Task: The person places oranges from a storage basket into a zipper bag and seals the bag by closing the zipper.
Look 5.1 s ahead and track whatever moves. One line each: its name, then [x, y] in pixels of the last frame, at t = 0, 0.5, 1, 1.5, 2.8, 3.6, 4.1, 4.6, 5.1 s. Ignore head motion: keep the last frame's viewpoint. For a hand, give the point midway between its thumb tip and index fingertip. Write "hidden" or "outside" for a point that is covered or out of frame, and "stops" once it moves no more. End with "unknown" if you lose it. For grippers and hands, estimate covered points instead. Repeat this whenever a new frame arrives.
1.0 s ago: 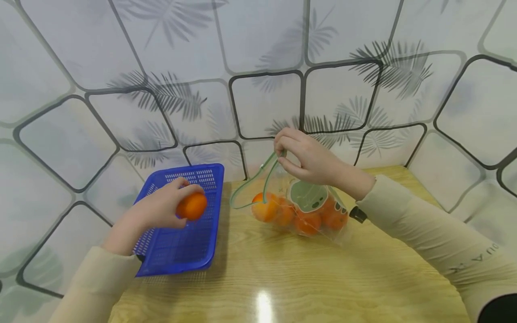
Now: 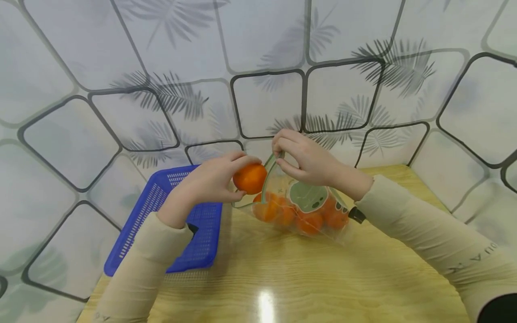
orange: [250, 179] [270, 186] [279, 188] hidden [264, 177] [269, 183] [275, 183] [283, 190] [290, 194]
clear zipper bag with green dinosaur print: [299, 201] [299, 202] [299, 202] [300, 202] [282, 203] [277, 208] [274, 207] [270, 204] [270, 200]
left hand: [252, 179] [266, 178] [257, 184] [263, 202] [243, 163] [250, 159] [239, 155] [224, 153] [217, 151]
right hand: [277, 159] [276, 159] [277, 159] [279, 159] [290, 147] [304, 157] [309, 160] [316, 155] [322, 148]

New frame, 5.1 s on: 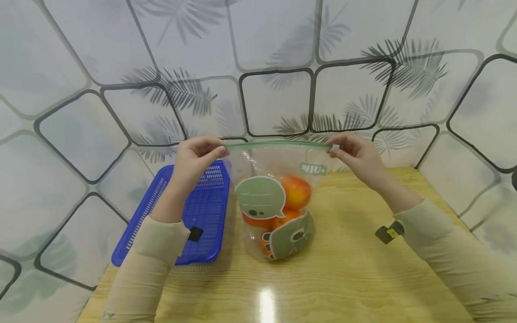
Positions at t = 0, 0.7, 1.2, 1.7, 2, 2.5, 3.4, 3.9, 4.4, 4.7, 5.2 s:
left hand: [225, 148] [220, 141] [219, 146] [219, 148] [227, 147] [270, 142] [318, 145] [322, 148] [321, 145] [313, 147] [295, 150]
right hand: [329, 148] [332, 136] [328, 139] [326, 148] stops

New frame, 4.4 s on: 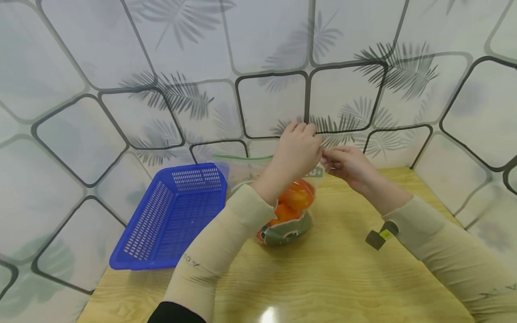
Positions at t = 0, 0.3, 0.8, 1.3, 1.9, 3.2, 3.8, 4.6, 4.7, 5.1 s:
orange: [298, 194] [298, 194] [298, 194] [298, 194] [298, 194] [298, 194] [297, 189] [300, 204] stops
clear zipper bag with green dinosaur print: [279, 200] [278, 197] [276, 195] [277, 193] [278, 193] [278, 193] [278, 193] [278, 216] stops
left hand: [316, 146] [308, 148] [290, 151] [268, 150] [247, 151] [226, 159] [230, 164] [234, 165] [235, 167] [239, 172]
right hand: [322, 153] [322, 152] [323, 152] [325, 149] [326, 147] [318, 156] [307, 172] [307, 184] stops

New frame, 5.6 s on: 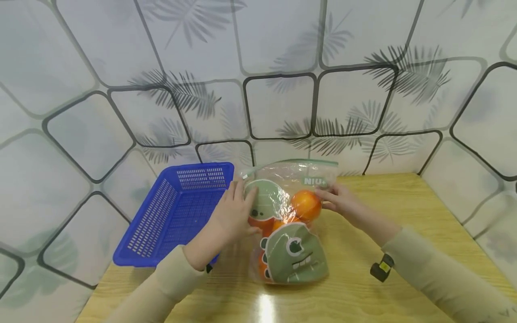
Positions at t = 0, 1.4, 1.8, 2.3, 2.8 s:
orange: [306, 205] [289, 193] stops
left hand: [258, 208] [276, 222] [280, 223] [277, 214] unknown
right hand: [314, 191] [300, 219] [300, 217] [296, 208] unknown

